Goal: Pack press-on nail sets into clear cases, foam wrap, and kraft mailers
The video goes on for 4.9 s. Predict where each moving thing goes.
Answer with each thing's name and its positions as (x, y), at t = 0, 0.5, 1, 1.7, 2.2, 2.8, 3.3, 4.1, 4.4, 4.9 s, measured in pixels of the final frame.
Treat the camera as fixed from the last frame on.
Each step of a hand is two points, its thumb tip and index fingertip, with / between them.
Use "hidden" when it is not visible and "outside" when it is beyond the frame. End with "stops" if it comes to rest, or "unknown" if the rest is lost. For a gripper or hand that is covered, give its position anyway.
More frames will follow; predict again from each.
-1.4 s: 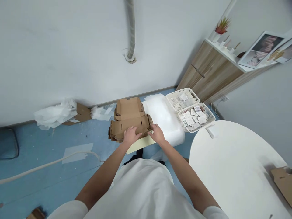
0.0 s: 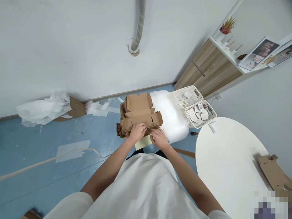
brown kraft mailer box: (141, 114) (147, 115) (158, 123) (222, 166) (231, 186) (227, 179) (232, 180) (234, 179) (232, 179) (228, 175)
left hand: (147, 129)/(148, 129) (147, 133)/(148, 133) (155, 143)/(156, 145) (201, 152)/(193, 139) (213, 168)/(208, 164) (211, 165)/(208, 161) (212, 181)/(218, 179) (218, 179)/(229, 174) (215, 179)/(230, 173) (212, 175)/(218, 157)
right hand: (152, 136)/(149, 134) (156, 130)/(154, 127) (169, 123)/(169, 123) (241, 175)/(237, 172) (261, 212)/(250, 202) (233, 204)/(235, 203) (235, 202)/(246, 206) (246, 195)/(248, 191) (244, 197)/(246, 191) (219, 189)/(233, 181)

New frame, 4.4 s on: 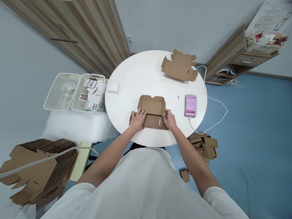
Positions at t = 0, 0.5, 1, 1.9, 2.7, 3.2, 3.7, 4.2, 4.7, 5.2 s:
brown kraft mailer box: (151, 114) (148, 114) (143, 117) (143, 117) (144, 119) (144, 120) (151, 121) (150, 120) (155, 112) (155, 112)
left hand: (144, 128)/(148, 112) (137, 130)/(128, 113) (129, 123)/(129, 118) (129, 124)/(130, 118) (134, 135)/(134, 116) (138, 138)/(137, 117) (142, 141)/(140, 120) (137, 132)/(137, 125) (144, 127)/(142, 118) (145, 128)/(141, 118)
right hand: (163, 117)/(164, 111) (151, 130)/(152, 115) (145, 133)/(145, 118) (143, 137)/(146, 119) (155, 134)/(159, 126) (151, 130)/(154, 126) (158, 132)/(160, 130) (157, 136)/(158, 132) (163, 128)/(164, 124) (162, 130)/(164, 125)

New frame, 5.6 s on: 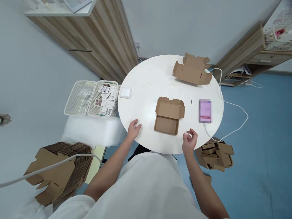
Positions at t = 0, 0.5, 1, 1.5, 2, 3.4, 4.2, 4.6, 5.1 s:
brown kraft mailer box: (168, 117) (168, 117) (168, 117) (168, 117) (168, 117) (167, 119) (166, 124) (165, 127) (165, 127)
white foam-wrapped nail case: (126, 93) (125, 93) (129, 98) (135, 108) (166, 125) (167, 129) (167, 129) hidden hidden
left hand: (141, 125)/(138, 119) (126, 99)/(120, 94) (125, 100)/(125, 97) (132, 111)/(131, 109) (160, 128)/(161, 125) (155, 124)/(158, 115) (151, 121)/(156, 118) (155, 127)/(154, 120) (155, 128)/(154, 123)
right hand: (184, 134)/(189, 129) (133, 102)/(136, 101) (131, 99)/(135, 98) (141, 111)/(144, 107) (172, 129)/(173, 123) (180, 127)/(180, 115) (183, 134)/(179, 121) (182, 132)/(179, 124) (177, 131)/(177, 127)

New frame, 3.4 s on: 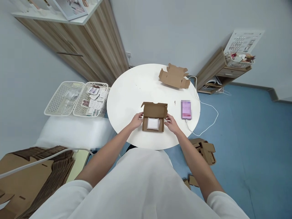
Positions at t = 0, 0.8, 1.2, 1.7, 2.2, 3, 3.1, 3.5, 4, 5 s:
brown kraft mailer box: (154, 117) (153, 121) (152, 124) (153, 124) (153, 123) (153, 120) stops
left hand: (143, 121)/(146, 113) (139, 118)/(144, 116) (143, 124)/(142, 118) (143, 125)/(142, 122) (143, 128)/(142, 123) (143, 123)/(144, 116) (143, 121)/(144, 115) (143, 118)/(144, 113) stops
right hand: (165, 123)/(165, 113) (168, 129)/(165, 118) (167, 127)/(164, 121) (163, 127)/(163, 124) (163, 132)/(164, 125) (164, 123)/(164, 117) (164, 120)/(164, 116) (164, 114)/(163, 120) (164, 115)/(162, 113) (165, 118)/(163, 114)

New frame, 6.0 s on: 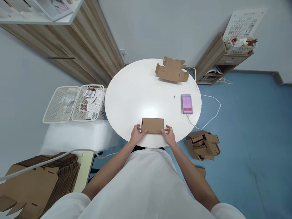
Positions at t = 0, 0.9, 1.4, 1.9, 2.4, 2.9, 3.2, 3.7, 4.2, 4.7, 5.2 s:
brown kraft mailer box: (153, 125) (163, 131) (204, 148) (226, 145) (226, 145) hidden hidden hidden hidden hidden hidden
left hand: (146, 130)/(141, 125) (157, 134)/(153, 126) (218, 155)/(217, 143) (230, 162)/(233, 154) (181, 141)/(180, 135) (152, 130)/(152, 127) (152, 128)/(151, 125) (149, 119)/(147, 118) (121, 122)/(120, 122) (86, 116)/(87, 116) (90, 111)/(90, 111)
right hand: (163, 130)/(166, 126) (172, 142)/(175, 137) (234, 171)/(234, 170) (239, 176)/(241, 173) (200, 147)/(198, 143) (176, 122)/(180, 115) (178, 111)/(184, 106) (171, 111)/(173, 106) (144, 115)/(143, 111) (101, 111)/(100, 109) (97, 112)/(96, 110)

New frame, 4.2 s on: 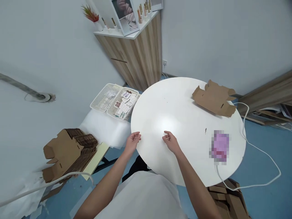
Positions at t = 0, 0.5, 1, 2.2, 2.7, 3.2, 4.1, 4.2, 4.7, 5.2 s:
purple press-on nail set card: hidden hidden hidden (122, 109) (147, 130) (165, 147) (171, 157) (173, 158) (160, 149) (148, 133)
left hand: (141, 135)/(140, 133) (116, 115)/(117, 114) (121, 110)/(121, 110) (119, 114)/(120, 109) (140, 129)/(142, 126) (161, 144)/(161, 144) (165, 161)/(170, 145) (165, 165)/(172, 148) (156, 155)/(158, 141) (144, 137)/(148, 130)
right hand: (164, 137)/(164, 132) (129, 116)/(129, 114) (125, 113)/(126, 110) (126, 111)/(125, 108) (151, 133)/(152, 132) (169, 156)/(171, 151) (173, 168)/(179, 153) (175, 170)/(181, 154) (164, 158)/(167, 145) (150, 139)/(152, 131)

